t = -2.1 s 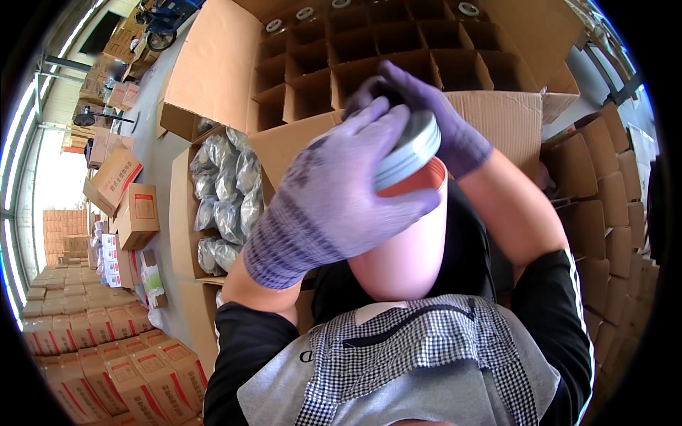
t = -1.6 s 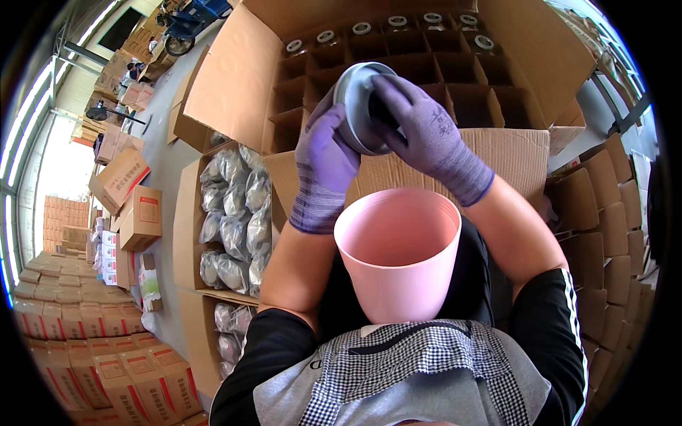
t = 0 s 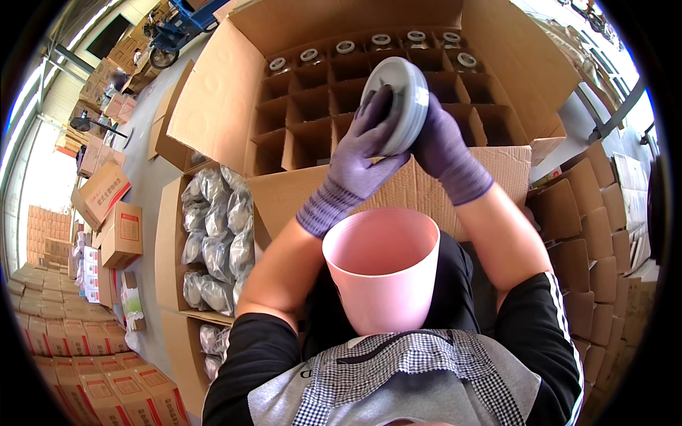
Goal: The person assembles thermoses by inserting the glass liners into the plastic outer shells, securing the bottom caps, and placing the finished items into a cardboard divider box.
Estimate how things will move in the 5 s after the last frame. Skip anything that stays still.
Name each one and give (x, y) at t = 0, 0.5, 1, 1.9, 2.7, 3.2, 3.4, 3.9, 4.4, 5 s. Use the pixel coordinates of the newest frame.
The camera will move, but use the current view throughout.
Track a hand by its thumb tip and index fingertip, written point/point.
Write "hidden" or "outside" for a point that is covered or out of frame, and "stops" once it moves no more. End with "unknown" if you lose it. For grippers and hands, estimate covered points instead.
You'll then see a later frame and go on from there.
pink thermos shell with grey handle: (382, 269) (382, 269) (382, 269) (382, 269) (402, 283) (383, 319) (382, 321) (420, 318) (448, 276) (399, 305)
grey round bottom cap: (394, 106) (415, 112) (422, 113) stops
silvered glass liner: (278, 67) (274, 73) (280, 71) (366, 78) (543, 229) (505, 311) (502, 313) hidden hidden (389, 300)
left hand: (403, 157)/(402, 109) (271, 61)/(261, 56) (283, 63)/(271, 59) (259, 71)/(280, 70) (480, 330)/(454, 227) (381, 332)/(346, 264) (327, 345)/(304, 305) (416, 362)/(385, 296) (360, 322)/(373, 304) (383, 301)/(398, 270)
right hand: (410, 90)/(392, 91) (411, 113)/(421, 94) (419, 116)/(431, 93) (433, 130)/(424, 85) (554, 256)/(573, 231) (501, 330)/(490, 278) (487, 350)/(484, 278) (483, 337)/(484, 306) (499, 355)/(523, 278) (427, 104)/(419, 98)

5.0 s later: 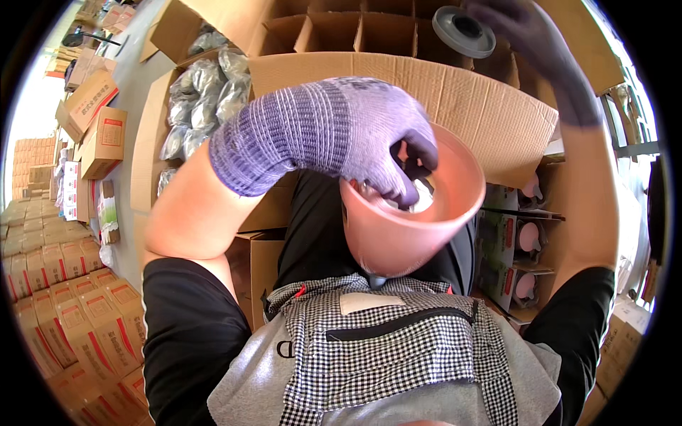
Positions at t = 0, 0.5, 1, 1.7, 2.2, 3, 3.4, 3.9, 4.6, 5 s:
pink thermos shell with grey handle: (410, 213) (410, 178) (410, 178) (433, 239) (399, 238) (410, 227) (390, 242) (426, 226) (416, 226) (399, 235)
grey round bottom cap: (464, 31) (449, 38) (425, 154) (437, 167) (402, 160) (415, 155) (394, 164) (429, 147) (423, 142) (405, 153)
silvered glass liner: (411, 196) (405, 178) hidden hidden hidden hidden hidden hidden hidden hidden
left hand: (400, 198)/(419, 166) outside (391, 255)/(414, 148) (463, 287)/(465, 161) (363, 169)/(368, 97) (388, 184)/(395, 142) (365, 194)/(367, 151) (446, 252)/(422, 171) (423, 250)/(420, 183) (390, 237)/(392, 169)
right hand: (480, 12)/(470, 8) (437, 11)/outside (509, 112)/(475, 78) (440, 120)/(401, 115) (495, 166)/(442, 112) (458, 196)/(455, 153) (447, 240)/(448, 173) (466, 169)/(457, 141) (475, 198)/(450, 145) (457, 200)/(442, 157)

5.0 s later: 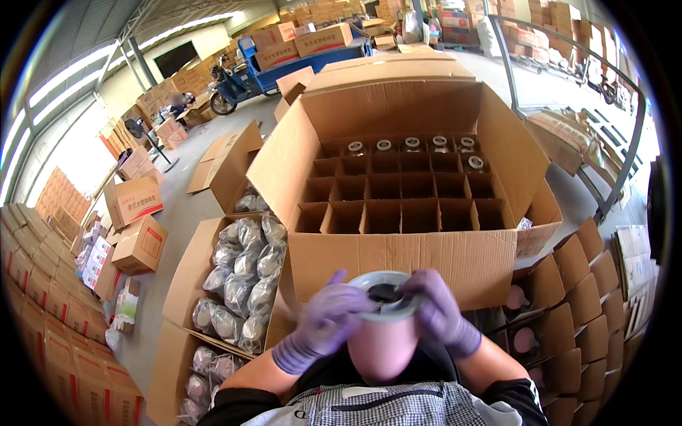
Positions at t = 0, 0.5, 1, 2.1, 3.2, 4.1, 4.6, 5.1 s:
pink thermos shell with grey handle: (382, 341) (403, 330) (406, 333) (396, 337) (423, 379) (415, 385) (452, 331) (396, 334)
grey round bottom cap: (384, 295) (396, 288) (388, 287) (394, 294) (485, 382) (488, 384) (542, 256) (425, 273)
left hand: (372, 337)/(375, 303) (405, 341)/(400, 303) (409, 343)/(399, 303) (404, 336)/(393, 307) (399, 344)/(392, 315) (374, 339)/(367, 336) (391, 381)/(387, 367) (223, 384)/(213, 385)
right hand: (413, 315)/(405, 295) (431, 267)/(409, 275) (416, 287)/(410, 268) (417, 295)/(410, 287) (469, 391)/(478, 374) (480, 393)/(484, 378) (517, 291)/(508, 289) (403, 288)/(402, 274)

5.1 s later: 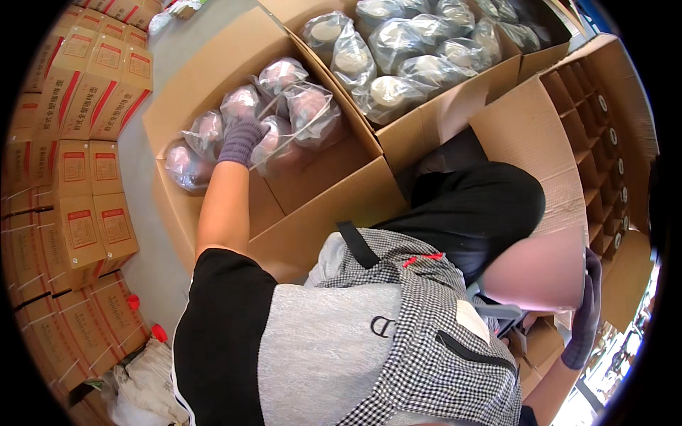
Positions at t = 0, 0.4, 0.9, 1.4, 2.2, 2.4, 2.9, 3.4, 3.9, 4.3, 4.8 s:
pink thermos shell with grey handle: (533, 275) (530, 277) (529, 276) (529, 271) (551, 281) (553, 294) (553, 294) (553, 294) (553, 294) (543, 288) (547, 285)
clear plastic bag: (274, 146) (260, 148) (274, 140) (266, 145) (625, 172) (641, 217) (623, 209) (565, 245) (551, 271) (571, 260) (555, 278)
left hand: (280, 123)/(262, 116) (246, 199)/(240, 190) (273, 142)/(269, 126) (241, 157)/(229, 149) unknown
right hand: (587, 273)/(583, 253) (586, 281)/(583, 259) (582, 283)/(585, 263) (582, 281)/(586, 263) (582, 245)/(639, 197) (637, 208)/(643, 183) (612, 247)/(615, 235) (514, 345)/(523, 334) (489, 351)/(493, 342) (499, 309)/(549, 294) (510, 334)/(522, 333)

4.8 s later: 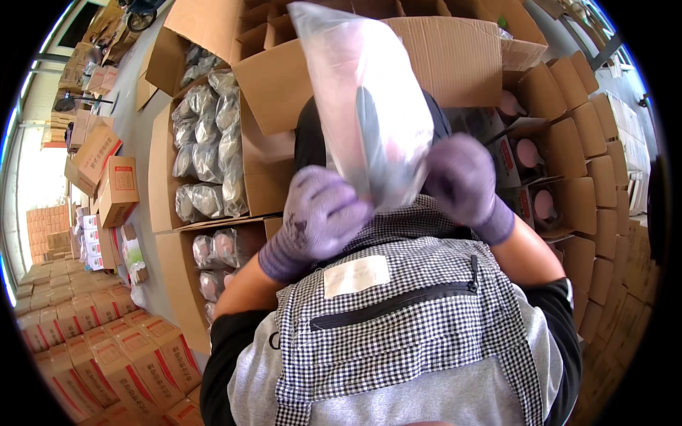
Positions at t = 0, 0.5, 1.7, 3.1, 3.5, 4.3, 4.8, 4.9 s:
pink thermos shell with grey handle: (371, 117) (385, 84) (569, 140) hidden hidden hidden hidden hidden
clear plastic bag: (364, 104) (375, 60) (570, 141) hidden hidden hidden hidden hidden
pink thermos shell with grey handle: hidden hidden hidden (311, 98) (360, 132) (364, 99) (369, 95) (369, 95)
grey round bottom cap: hidden hidden hidden hidden (345, 82) (370, 74) stops
left hand: (368, 219)/(370, 208) (319, 204)/(322, 197) (352, 160)/(356, 147) (329, 213)/(253, 171) (336, 139)/(316, 97) (289, 28)/(364, 24) (230, 42)/(253, 21) (138, 78)/(170, 29)
right hand: (434, 174)/(430, 159) (370, 140)/(367, 132) (578, 138)/(573, 134) (342, 5)/(335, 17) (367, 70)/(382, 63) (388, 51)/(382, 51) (440, 33)/(433, 16) (524, 30)/(522, 6)

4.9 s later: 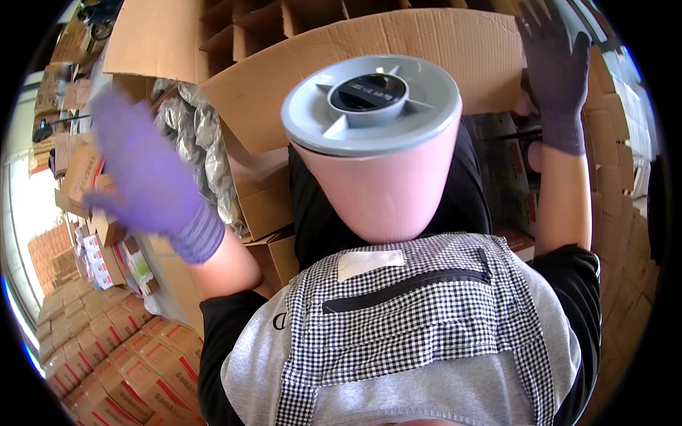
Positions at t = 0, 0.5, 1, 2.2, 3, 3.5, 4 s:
pink thermos shell with grey handle: (380, 186) (380, 186) (380, 186) (380, 186) (355, 102) (328, 92) (328, 95)
grey round bottom cap: (371, 103) (371, 103) (371, 103) outside outside stops
left hand: (84, 196)/(94, 111) (130, 116)/(197, 39) (367, 291)/(379, 129) outside outside outside outside
right hand: (556, 38)/(558, 10) (503, 51)/outside (398, 40)/(356, 15) (334, 17)/(339, 1) (373, 41)/(367, 77) (345, 44)/(342, 69) (344, 45)/(336, 76)

